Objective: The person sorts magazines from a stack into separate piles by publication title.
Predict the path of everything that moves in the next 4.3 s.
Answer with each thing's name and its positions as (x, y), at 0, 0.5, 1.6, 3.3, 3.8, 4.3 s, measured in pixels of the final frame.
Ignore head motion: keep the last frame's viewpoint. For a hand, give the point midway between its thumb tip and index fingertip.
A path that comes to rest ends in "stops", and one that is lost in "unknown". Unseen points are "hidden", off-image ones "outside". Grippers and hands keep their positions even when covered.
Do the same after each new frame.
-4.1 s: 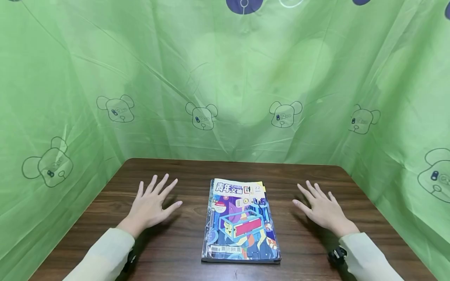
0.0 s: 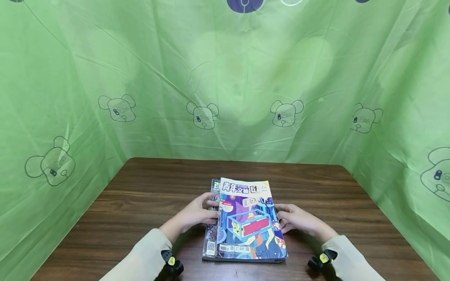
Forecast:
colorful illustrated magazine: (249, 217) (252, 216) (265, 212) (307, 212) (313, 214) (317, 215)
left hand: (217, 205) (222, 208) (235, 206) (276, 209) (285, 212) (290, 213)
right hand: (275, 213) (278, 209) (291, 204) (333, 206) unknown

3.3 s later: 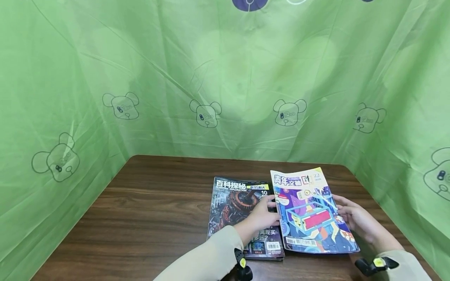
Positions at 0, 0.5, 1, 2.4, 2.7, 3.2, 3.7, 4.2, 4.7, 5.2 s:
colorful illustrated magazine: (309, 211) (315, 213) (319, 214) stops
left hand: (279, 208) (287, 211) (292, 212) (296, 215) (293, 213) (281, 211) (263, 206) (241, 205) (218, 202) (208, 205)

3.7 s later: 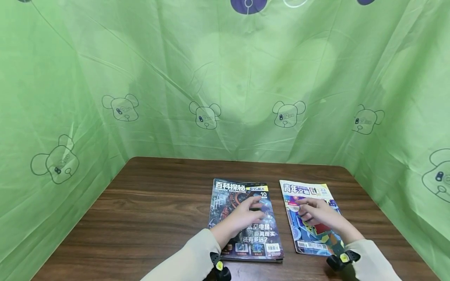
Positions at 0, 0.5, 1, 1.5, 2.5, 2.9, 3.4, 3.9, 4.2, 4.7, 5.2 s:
dark science magazine: (243, 217) (243, 217) (243, 217) (243, 217) (246, 217) (247, 216) (247, 215) (245, 215) (237, 212) (220, 210) (204, 208)
left hand: (263, 208) (241, 206) (217, 204) (207, 207) (210, 206) (212, 206) (212, 206) (211, 206) (204, 203) (189, 200) (172, 199)
right hand: (298, 207) (285, 209) (278, 209) (275, 210) (274, 212) (275, 209) (275, 206) (274, 207) (267, 206) (252, 204) (235, 203)

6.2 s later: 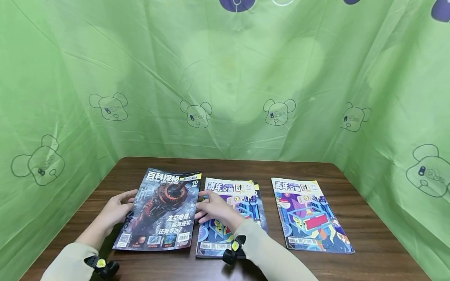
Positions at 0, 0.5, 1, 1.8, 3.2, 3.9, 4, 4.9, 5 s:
left hand: (130, 200) (126, 203) (125, 207) (125, 207) (154, 201) (177, 204) (181, 204) (197, 209) (198, 210)
right hand: (194, 201) (190, 203) (189, 205) (189, 207) (207, 204) (227, 206) (229, 206) (251, 205) (254, 204)

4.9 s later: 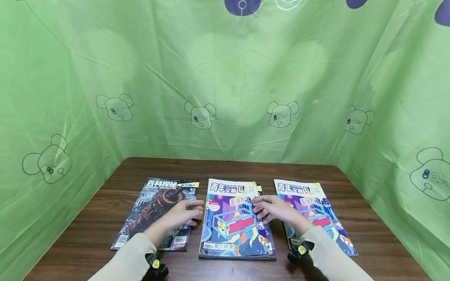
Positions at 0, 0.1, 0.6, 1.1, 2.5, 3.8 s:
colorful illustrated magazine: (234, 216) (234, 216) (234, 216) (237, 215) (244, 215) (249, 213)
left hand: (201, 209) (201, 210) (203, 210) (206, 209) (214, 210) (222, 206)
right hand: (254, 206) (256, 205) (263, 205) (267, 207) (269, 202) (274, 210)

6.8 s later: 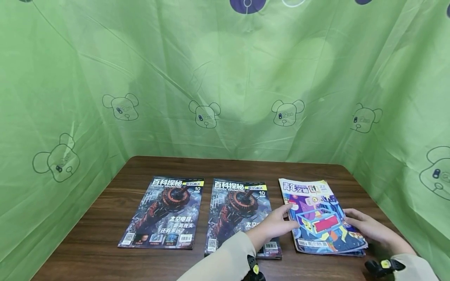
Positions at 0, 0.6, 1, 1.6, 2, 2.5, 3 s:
left hand: (297, 216) (297, 215) (295, 214) (285, 209) (275, 209) (258, 206) (237, 204)
right hand: (345, 217) (344, 218) (345, 218) (328, 211) (311, 208) (293, 203) (282, 203)

